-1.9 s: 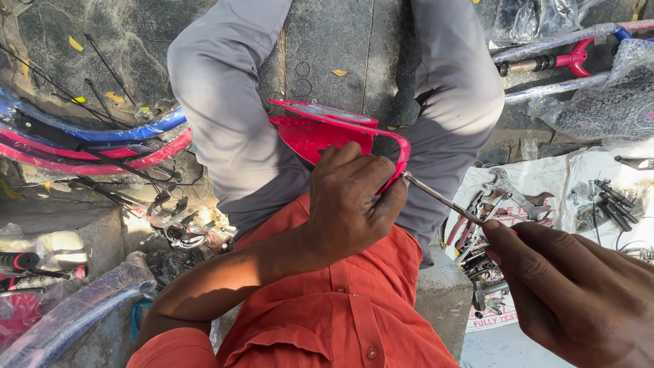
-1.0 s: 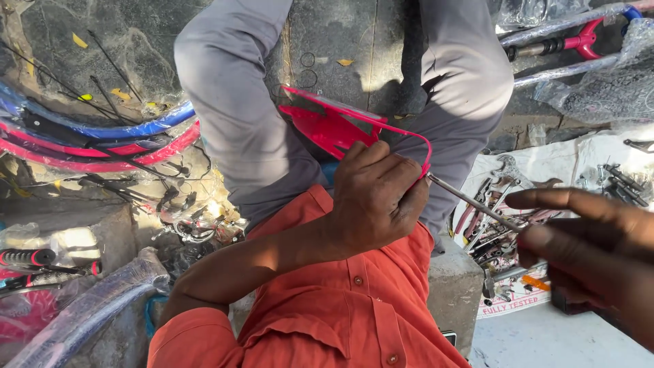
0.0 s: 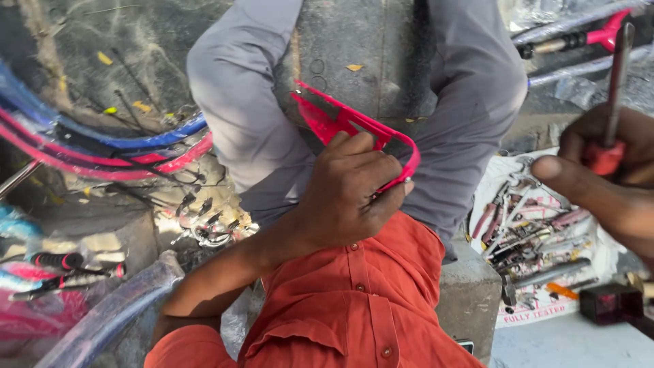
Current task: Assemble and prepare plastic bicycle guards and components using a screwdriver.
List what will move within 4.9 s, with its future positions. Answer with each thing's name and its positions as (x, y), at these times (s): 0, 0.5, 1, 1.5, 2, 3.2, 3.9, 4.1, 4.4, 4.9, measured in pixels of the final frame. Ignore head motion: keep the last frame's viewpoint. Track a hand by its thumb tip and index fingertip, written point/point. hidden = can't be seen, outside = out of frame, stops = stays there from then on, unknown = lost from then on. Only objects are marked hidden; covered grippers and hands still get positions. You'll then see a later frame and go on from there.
pink plastic bicycle guard: (353, 128) (336, 132) (369, 120) (367, 118) (367, 117) (367, 114) (366, 113) (368, 114) (371, 116) (367, 81)
red-handled screwdriver: (610, 133) (392, 142) (507, 158) (493, 205) (495, 206) (508, 206) (504, 204) (509, 209) (501, 198) (530, 171)
left hand: (405, 180)/(385, 183) (376, 210)/(377, 179) (404, 168)/(408, 145) (414, 167)/(414, 141) (423, 167)/(424, 143) (433, 168)/(433, 143) (425, 166)/(424, 143) (423, 167)/(423, 145) (423, 172)/(424, 149) (402, 129)/(397, 99)
right hand: (544, 175)/(557, 167) (386, 171)/(388, 153) (516, 203)/(516, 154) (522, 246)/(505, 202) (527, 248)/(503, 204) (527, 225)/(530, 195) (521, 225)/(527, 197) (523, 211)/(528, 184) (518, 240)/(503, 193) (518, 190)/(499, 190)

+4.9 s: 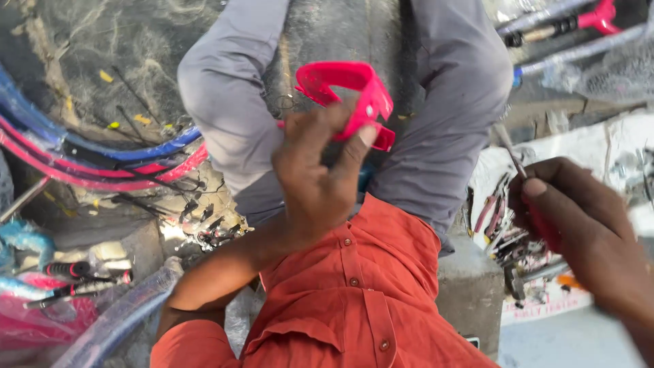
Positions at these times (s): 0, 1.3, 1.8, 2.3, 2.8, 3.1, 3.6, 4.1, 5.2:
pink plastic bicycle guard: (345, 100) (359, 104) (347, 143) (348, 158) (358, 167) (360, 167) (365, 148) (373, 114) (369, 122)
red-handled screwdriver: (525, 179) hidden (385, 134) (379, 133) (386, 143) (386, 146) (372, 140) (540, 163) (494, 183)
left hand: (382, 142)/(374, 116) (318, 108)/(310, 61) (328, 147)/(320, 139) (327, 160)/(329, 145) (335, 164)/(338, 159) (341, 166)/(331, 167) (338, 151)/(339, 143) (342, 134)/(327, 129) (381, 172)/(377, 162)
right hand: (513, 199)/(497, 199) (367, 161)/(390, 127) (368, 140)/(369, 100) (354, 158)/(345, 137) (358, 161)/(346, 128) (359, 166)/(344, 133) (360, 155)/(358, 122) (530, 162)/(535, 157) (477, 174)/(478, 171)

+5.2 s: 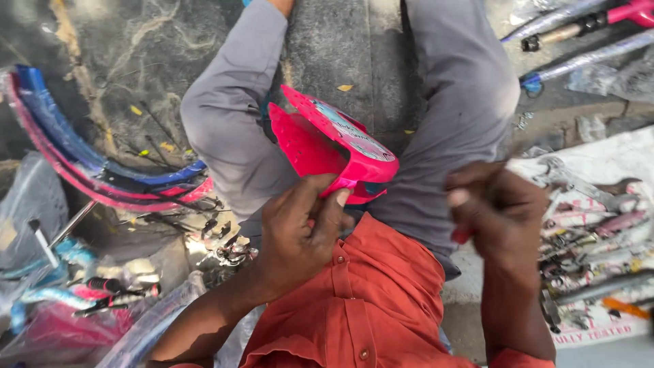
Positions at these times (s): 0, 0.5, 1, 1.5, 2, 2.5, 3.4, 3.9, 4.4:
pink plastic bicycle guard: (332, 143) (301, 149) (294, 148) (294, 149) (284, 148) (290, 149) (290, 148) (288, 154) (297, 148)
red-handled screwdriver: (478, 199) (399, 206) (396, 205) (400, 200) (439, 240) (415, 246) (455, 257) (425, 250) (463, 254)
small silver screw: hidden (360, 199) (360, 201) (364, 205) (335, 192) (342, 194) (346, 193) (342, 196) (356, 192)
left hand: (346, 195)/(343, 184) (344, 208)/(340, 190) (344, 213)/(336, 194) (345, 214)/(334, 201) (333, 200)/(324, 191) (337, 200)/(329, 190) (341, 203)/(332, 190) (340, 203)/(332, 193) (349, 201)/(342, 189)
right hand: (460, 190)/(462, 186) (364, 211)/(370, 202) (366, 205)/(371, 200) (366, 206)/(381, 199) (430, 273)/(434, 222) (435, 281)/(421, 239) (467, 273)/(473, 247) (432, 271)/(436, 245) (472, 266)/(476, 238)

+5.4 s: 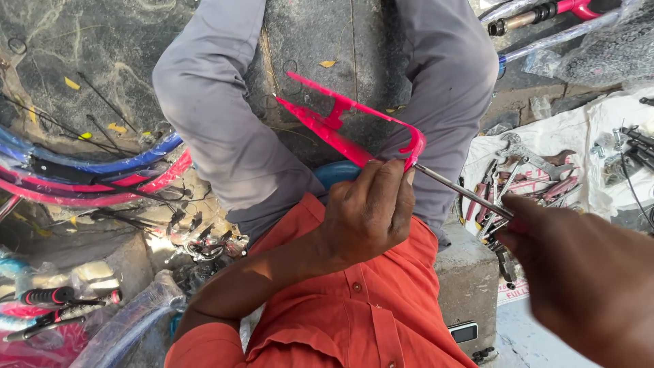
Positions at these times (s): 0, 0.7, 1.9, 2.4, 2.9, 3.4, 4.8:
pink plastic bicycle guard: (347, 123) (351, 126) (268, 87) (277, 71) (278, 71) (289, 77) (317, 65)
red-handled screwdriver: (505, 215) (508, 212) (342, 93) (339, 91) (339, 102) (363, 95) (494, 99)
small silver screw: (414, 165) (410, 164) (192, 55) (206, 16) (205, 14) (209, 23) hidden
left hand: (409, 172)/(400, 165) (407, 173)/(399, 166) (342, 158)/(331, 129) (336, 130)/(321, 110) (330, 128)/(318, 111) (329, 102)/(316, 107) (311, 104)/(291, 111)
right hand: (517, 231)/(515, 203) (498, 234)/(516, 193) (336, 109)/(338, 82) (334, 110)/(341, 91) (328, 115)/(338, 102) (342, 115)/(350, 102) (489, 103)/(491, 102)

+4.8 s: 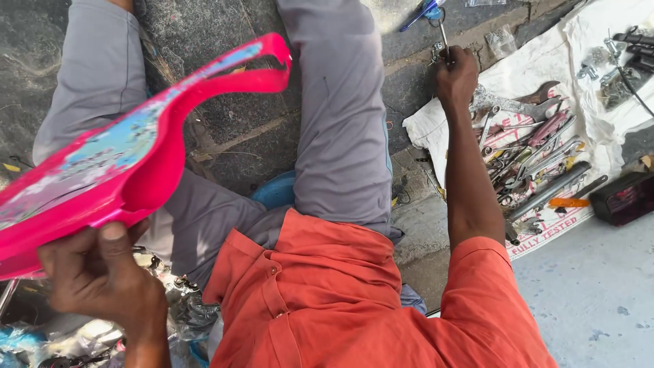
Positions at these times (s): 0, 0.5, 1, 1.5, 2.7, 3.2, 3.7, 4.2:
pink plastic bicycle guard: (118, 169) (84, 164) (234, 145) (222, 144) (187, 102) (190, 94) stops
red-handled screwdriver: (447, 53) (444, 36) (348, 199) (318, 203) (299, 202) (287, 198) (287, 198) (296, 188)
small silver screw: hidden hidden (127, 202) (131, 190) (116, 174) (119, 160) (126, 158) (129, 161)
left hand: (109, 223)/(112, 225) (121, 244)/(125, 247) (267, 203)/(265, 189) (264, 206)/(263, 187) (241, 157)/(235, 146) (247, 146)/(240, 132) stops
right hand: (442, 60)/(445, 57) (446, 50)/(450, 49) (326, 203)/(329, 198) (288, 203)/(294, 197) (285, 209)/(296, 173) (288, 211)/(291, 191) (288, 210)/(291, 190) (299, 199)/(299, 186)

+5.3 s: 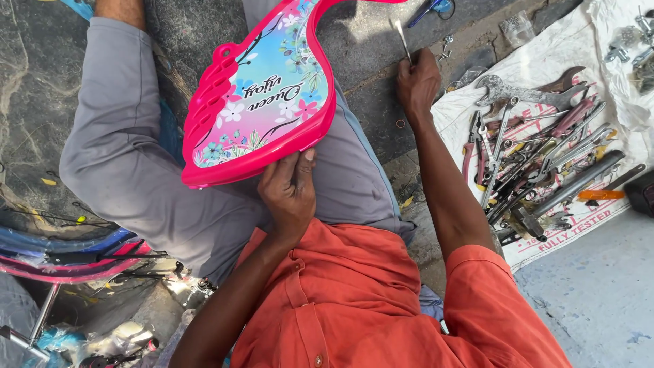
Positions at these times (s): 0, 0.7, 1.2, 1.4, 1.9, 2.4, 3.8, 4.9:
pink plastic bicycle guard: (264, 102) (259, 118) (260, 117) (261, 117) (262, 118) (263, 115) (259, 122) (261, 116)
red-handled screwdriver: (409, 56) (361, 145) (358, 151) (362, 151) (357, 148) (356, 148) (354, 148) (349, 137)
small silver screw: (200, 187) (208, 193) (210, 190) (209, 190) (213, 189) (215, 184) (212, 191) (214, 180)
right hand: (409, 60)/(414, 63) (332, 152)/(339, 147) (328, 158)/(333, 154) (332, 155)/(339, 151) (329, 153)/(333, 146) (329, 150)/(332, 145) (328, 150)/(333, 140) (321, 148)/(332, 140)

